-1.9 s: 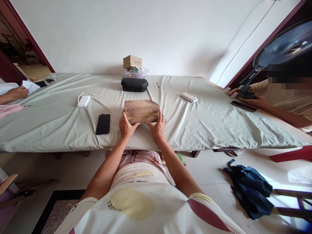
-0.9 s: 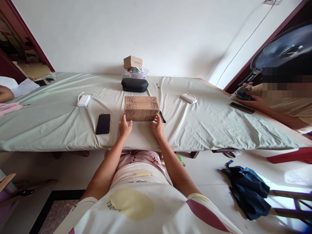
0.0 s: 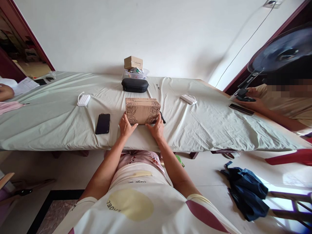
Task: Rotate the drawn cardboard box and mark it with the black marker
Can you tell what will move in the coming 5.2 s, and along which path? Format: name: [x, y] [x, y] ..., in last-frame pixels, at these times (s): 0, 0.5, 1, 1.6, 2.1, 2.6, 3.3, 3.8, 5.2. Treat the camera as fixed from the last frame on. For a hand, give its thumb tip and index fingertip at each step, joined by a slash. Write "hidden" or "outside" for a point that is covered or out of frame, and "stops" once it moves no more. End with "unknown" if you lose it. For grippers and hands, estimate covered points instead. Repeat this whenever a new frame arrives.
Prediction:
left hand: [136, 124]/[124, 113] [139, 123]/[124, 111] [131, 118]/[123, 113] [139, 122]/[134, 113] [139, 124]/[138, 115] [132, 122]/[134, 114] [140, 123]/[131, 112] [139, 123]/[139, 117] [129, 119]/[123, 113]
right hand: [146, 122]/[158, 113] [147, 121]/[159, 111] [156, 118]/[156, 114] [144, 125]/[142, 118] [147, 123]/[146, 116] [154, 120]/[154, 115] [145, 126]/[142, 120] [144, 126]/[142, 118] [156, 120]/[160, 115]

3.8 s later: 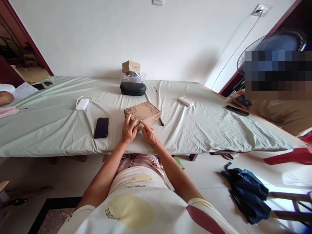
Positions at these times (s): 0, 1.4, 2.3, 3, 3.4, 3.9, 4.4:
left hand: [137, 126]/[137, 120] [127, 122]/[121, 117] [129, 123]/[125, 115] [128, 124]/[125, 114] [129, 124]/[125, 114] [128, 125]/[128, 127] [124, 122]/[124, 123]
right hand: [142, 129]/[140, 121] [154, 123]/[157, 117] [149, 121]/[150, 114] [147, 123]/[148, 113] [152, 124]/[157, 115] [148, 122]/[155, 116] [151, 124]/[154, 116]

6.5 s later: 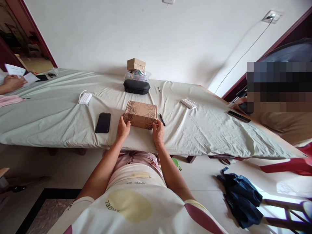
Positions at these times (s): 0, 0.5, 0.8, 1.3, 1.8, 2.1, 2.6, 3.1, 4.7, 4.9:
cardboard box with black drawings: [141, 115] [144, 113] [144, 114] [144, 114] [145, 113] [145, 112] [144, 112] [144, 113] [145, 112] [148, 113]
left hand: [128, 121]/[122, 115] [134, 121]/[128, 115] [137, 123]/[126, 113] [137, 122]/[125, 112] [132, 119]/[128, 114] [129, 118]/[128, 115] [128, 122]/[127, 118] [128, 122]/[128, 121] [137, 122]/[133, 114] [141, 126]/[139, 116]
right hand: [154, 123]/[154, 120] [152, 126]/[159, 117] [150, 124]/[160, 116] [151, 123]/[160, 115] [162, 123]/[162, 119] [154, 124]/[162, 115] [152, 125]/[158, 115] unknown

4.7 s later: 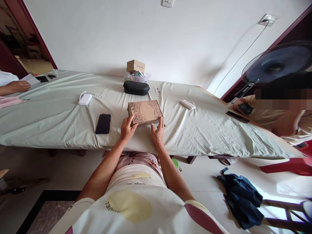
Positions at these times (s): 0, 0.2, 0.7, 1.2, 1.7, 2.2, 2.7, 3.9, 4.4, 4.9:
black marker: [164, 124] [164, 124] [164, 124] [164, 124] [164, 124] [164, 124] [164, 124] [159, 124] [139, 132] [157, 116]
left hand: [137, 123]/[133, 115] [141, 127]/[139, 117] [142, 129]/[144, 121] [130, 122]/[128, 115] [133, 122]/[133, 116] [135, 123]/[133, 116] [136, 125]/[133, 115] [133, 127]/[134, 115] stops
right hand: [153, 124]/[160, 116] [150, 124]/[157, 117] [146, 126]/[151, 119] [150, 124]/[151, 117] [149, 125]/[153, 117] [151, 124]/[153, 116] unknown

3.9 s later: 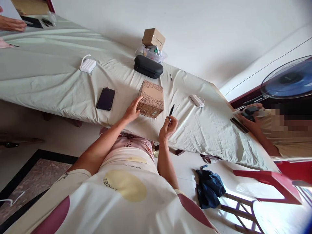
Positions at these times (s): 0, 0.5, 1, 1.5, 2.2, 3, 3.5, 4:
black marker: [171, 113] [146, 116] [173, 104] [170, 108] [173, 109] [172, 112] stops
black smartphone: [105, 99] [105, 99] [105, 99] [105, 99] [108, 97] [109, 96] [123, 98] [140, 109]
left hand: [139, 110]/[143, 96] [137, 109]/[143, 97] [138, 108]/[141, 95] [138, 107]/[137, 105] [104, 95]/[98, 97] [112, 103]/[100, 97] [127, 107]/[117, 100] [145, 122]/[133, 109]
right hand: [168, 119]/[168, 117] [147, 120]/[143, 116] [170, 110]/[171, 103] [165, 112]/[164, 109] [168, 110]/[170, 105] [170, 109]/[171, 105] [178, 111]/[181, 107] [135, 133]/[138, 125]

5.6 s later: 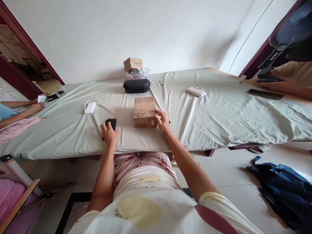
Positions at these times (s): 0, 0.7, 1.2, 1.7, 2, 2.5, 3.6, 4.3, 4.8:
cardboard box with black drawings: [145, 112] [143, 110] [142, 108] [139, 109] [142, 109] [142, 109] [147, 108] stops
left hand: [119, 128]/[112, 122] [137, 120]/[133, 115] [137, 120]/[130, 112] [131, 121]/[131, 119] [129, 120]/[130, 117] [136, 113]/[136, 111] [143, 124]/[137, 113] [141, 124]/[136, 114] [140, 124]/[137, 116]
right hand: [156, 114]/[154, 110] [157, 114]/[155, 110] [152, 121]/[150, 121] [149, 125]/[146, 124] [155, 118]/[156, 110] [153, 120]/[153, 115] [155, 124]/[160, 123] [154, 123]/[158, 123] [152, 122]/[155, 121]

